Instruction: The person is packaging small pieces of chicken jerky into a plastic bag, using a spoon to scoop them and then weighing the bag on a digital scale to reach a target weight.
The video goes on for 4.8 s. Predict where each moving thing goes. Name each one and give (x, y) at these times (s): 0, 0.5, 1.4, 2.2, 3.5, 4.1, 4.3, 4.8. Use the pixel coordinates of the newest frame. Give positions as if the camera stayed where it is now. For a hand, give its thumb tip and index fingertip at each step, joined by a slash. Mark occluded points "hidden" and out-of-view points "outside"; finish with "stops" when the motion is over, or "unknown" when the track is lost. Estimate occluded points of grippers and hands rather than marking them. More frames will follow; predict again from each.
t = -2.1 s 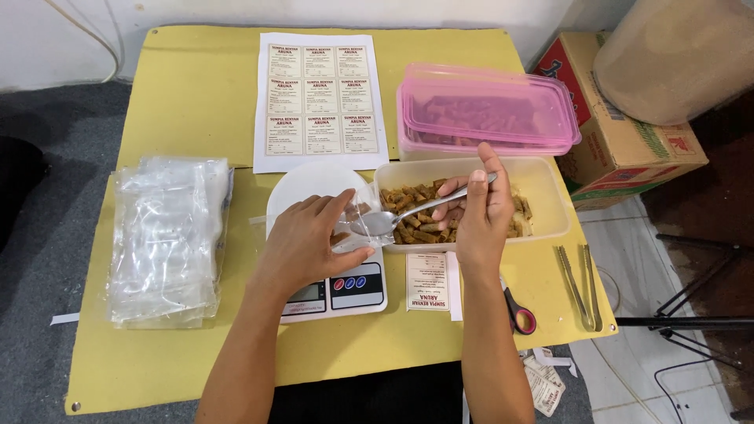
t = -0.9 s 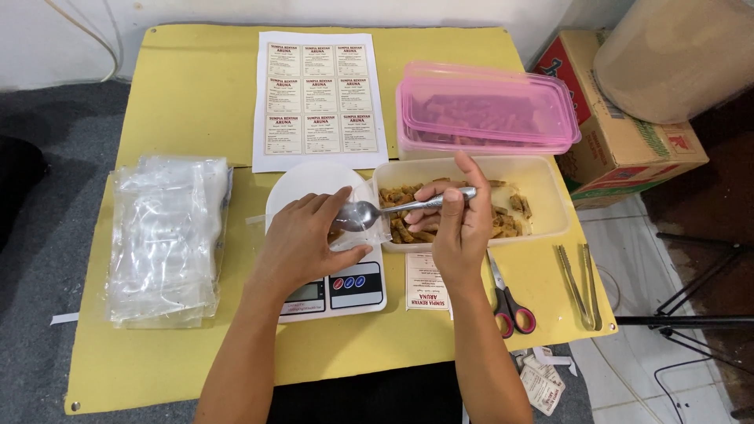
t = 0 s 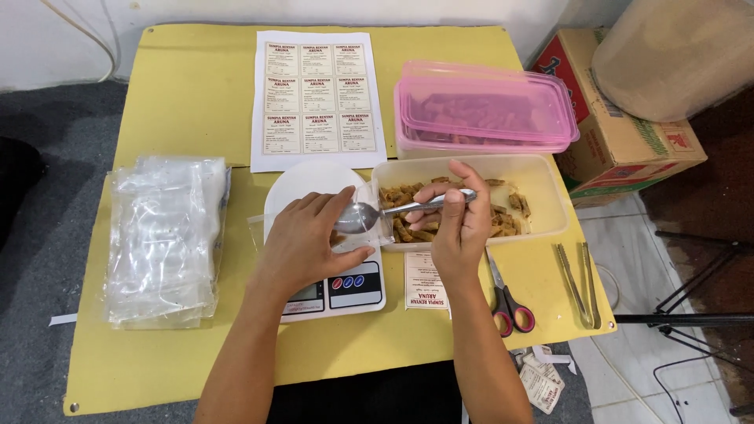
metal spoon: (405, 208) (412, 207) (431, 191) (444, 197) (435, 195) stops
right hand: (462, 193)/(459, 166) (474, 195)/(469, 168) (471, 179)/(465, 163) (495, 178)/(489, 163) (470, 179)/(469, 164) stops

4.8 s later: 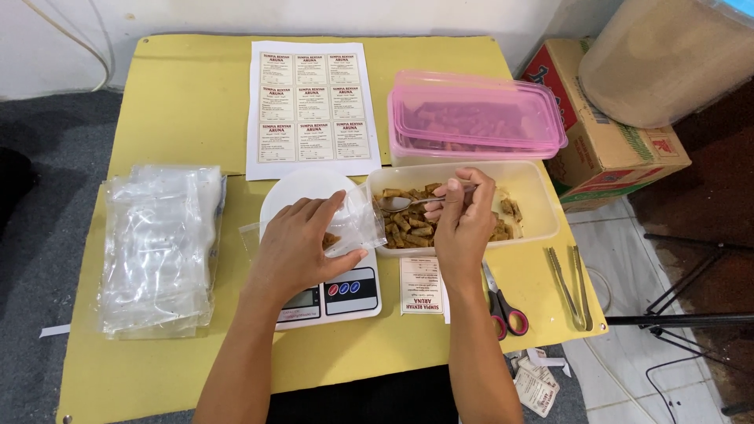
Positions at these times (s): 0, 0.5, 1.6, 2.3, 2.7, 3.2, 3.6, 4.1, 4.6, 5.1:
metal spoon: (428, 200) (428, 200) (457, 193) (427, 207) (414, 214) (418, 210) (426, 208) (432, 216) (435, 207) (403, 214)
left hand: (361, 254)/(345, 200) (362, 255)/(345, 201) (361, 254)/(345, 200) (361, 254)/(346, 200) (362, 254)/(346, 200) (363, 255)/(348, 201) (363, 254)/(348, 200) (365, 255)/(348, 201) (365, 255)/(348, 200) (378, 260)/(364, 200)
right hand: (461, 183)/(460, 174) (456, 180)/(456, 176) (512, 180)/(508, 171) (481, 188)/(480, 171) (461, 191)/(465, 169) (466, 180)/(464, 163) (488, 177)/(479, 161) (492, 207)/(494, 173) (498, 199)/(499, 174) (457, 188)/(449, 172)

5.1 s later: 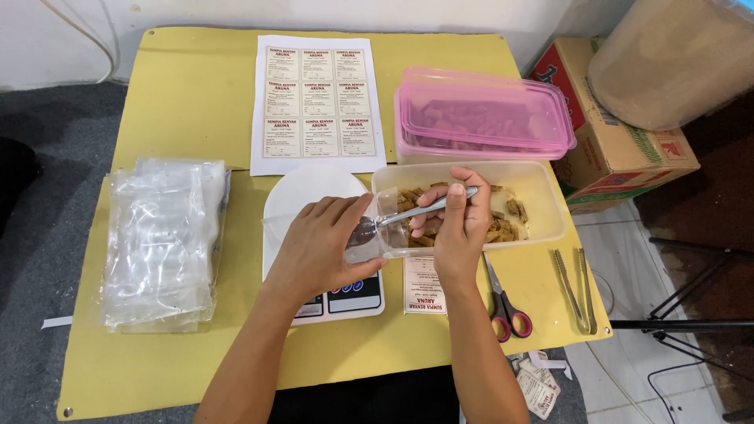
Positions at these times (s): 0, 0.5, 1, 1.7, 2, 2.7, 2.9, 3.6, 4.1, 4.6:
metal spoon: (410, 213) (416, 209) (413, 208) (430, 199) (440, 193) (459, 183) (469, 192) (455, 194) (426, 195) (441, 196)
clear plastic bag with jerky pieces: (344, 233) (340, 231) (334, 230) (345, 212) (349, 205) (342, 198) (341, 197) (345, 197) stops
left hand: (383, 259)/(371, 197) (357, 231)/(370, 183) (268, 201)/(258, 186) (281, 185)/(292, 181) (279, 173)/(307, 170) (311, 199)/(314, 176) (309, 196)/(313, 176) (319, 208)/(319, 186) (324, 210)/(322, 192) (326, 210)/(325, 193)
right hand: (466, 187)/(457, 171) (475, 185)/(466, 171) (475, 185)/(470, 171) (498, 183)/(494, 170) (507, 181)/(502, 169) (528, 186)/(525, 171) (538, 194)/(538, 177) (528, 197)/(525, 181) (486, 200)/(481, 187) (511, 201)/(507, 188)

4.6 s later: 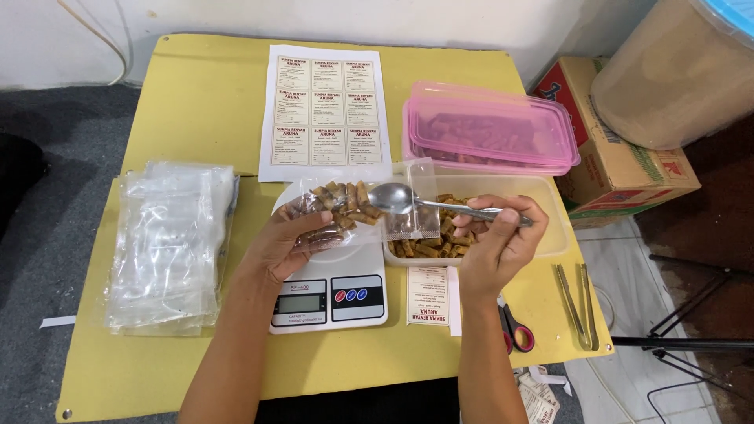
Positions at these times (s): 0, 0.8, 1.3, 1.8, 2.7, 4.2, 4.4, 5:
metal spoon: (448, 208) (485, 209) (462, 214) (468, 212) (482, 209) (472, 213) (471, 201) (459, 204)
clear plastic bag with jerky pieces: (356, 207) (337, 204) stops
left hand: (332, 218)/(331, 201) (309, 211)/(305, 197) (310, 213)/(305, 198) (311, 209)/(304, 200) (314, 211)/(310, 200) (311, 203)/(307, 197) stops
right hand: (516, 216)/(512, 202) (542, 194)/(545, 175) (505, 194)/(504, 173) (523, 196)/(521, 182) (550, 200)/(549, 187) (527, 198)/(535, 177) (516, 198)/(515, 180) (510, 197)/(506, 181)

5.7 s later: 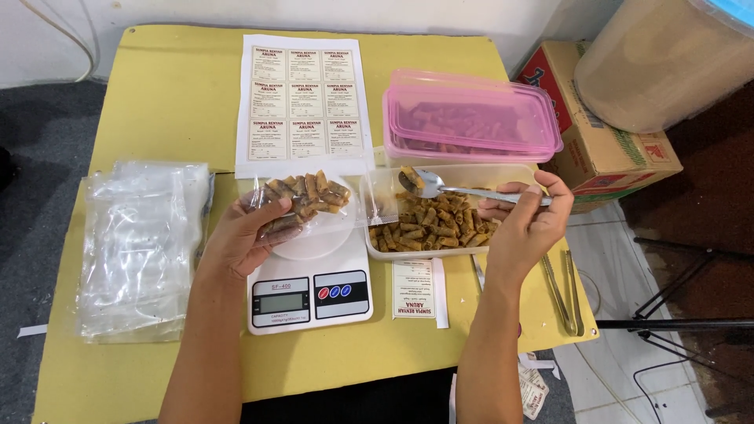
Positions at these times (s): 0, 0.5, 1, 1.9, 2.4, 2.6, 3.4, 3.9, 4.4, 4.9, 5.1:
metal spoon: (477, 192) (443, 197) (454, 192) (423, 200) (457, 196) (439, 199) (438, 200) (462, 195) (454, 190) (431, 191) (429, 192)
right hand: (538, 190)/(541, 177) (504, 188)/(504, 174) (526, 192)/(528, 176) (495, 192)/(494, 177) (527, 195)/(530, 180) (512, 195)/(512, 179) (510, 194)/(511, 179) (537, 188)/(540, 174) (500, 163)/(492, 156) (481, 171)/(469, 164) (480, 171)/(466, 165)

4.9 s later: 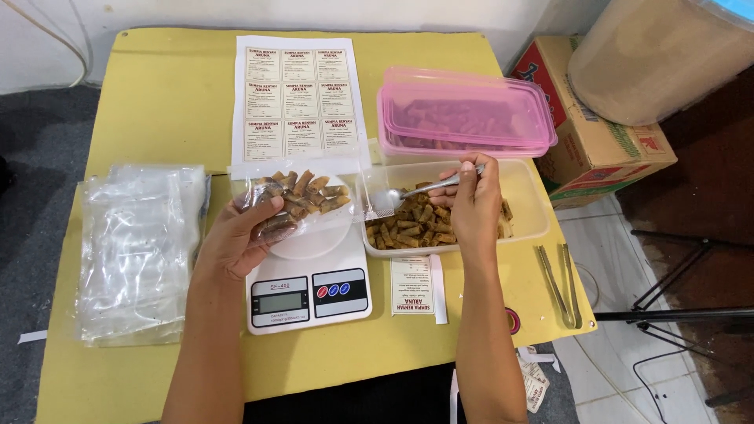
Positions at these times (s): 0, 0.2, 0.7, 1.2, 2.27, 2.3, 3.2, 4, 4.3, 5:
metal spoon: (426, 187) (425, 189) (454, 186) (471, 180) (462, 197) (460, 197) (457, 184) (448, 189) (476, 185) (435, 194)
clear plastic bag with jerky pieces: (313, 198) (314, 197) (312, 198) (315, 201) (320, 203) (320, 203) (324, 203) (329, 206) (323, 202) (322, 199)
left hand: (284, 200)/(276, 193) (283, 200)/(275, 194) (283, 202)/(276, 194) (286, 204)/(280, 196) (292, 207)/(290, 197) (293, 207)/(290, 198) (287, 201)/(291, 199) (290, 203)/(295, 201) (283, 200)/(286, 199) (280, 198)/(278, 199)
right hand: (476, 166)/(464, 160) (474, 167)/(461, 161) (514, 170)/(503, 162) (539, 167)/(531, 159) (540, 172)/(528, 159) (538, 171)/(525, 159) (535, 174)/(526, 159) (525, 180)/(516, 163) (557, 185)/(551, 167) (487, 168)/(478, 160)

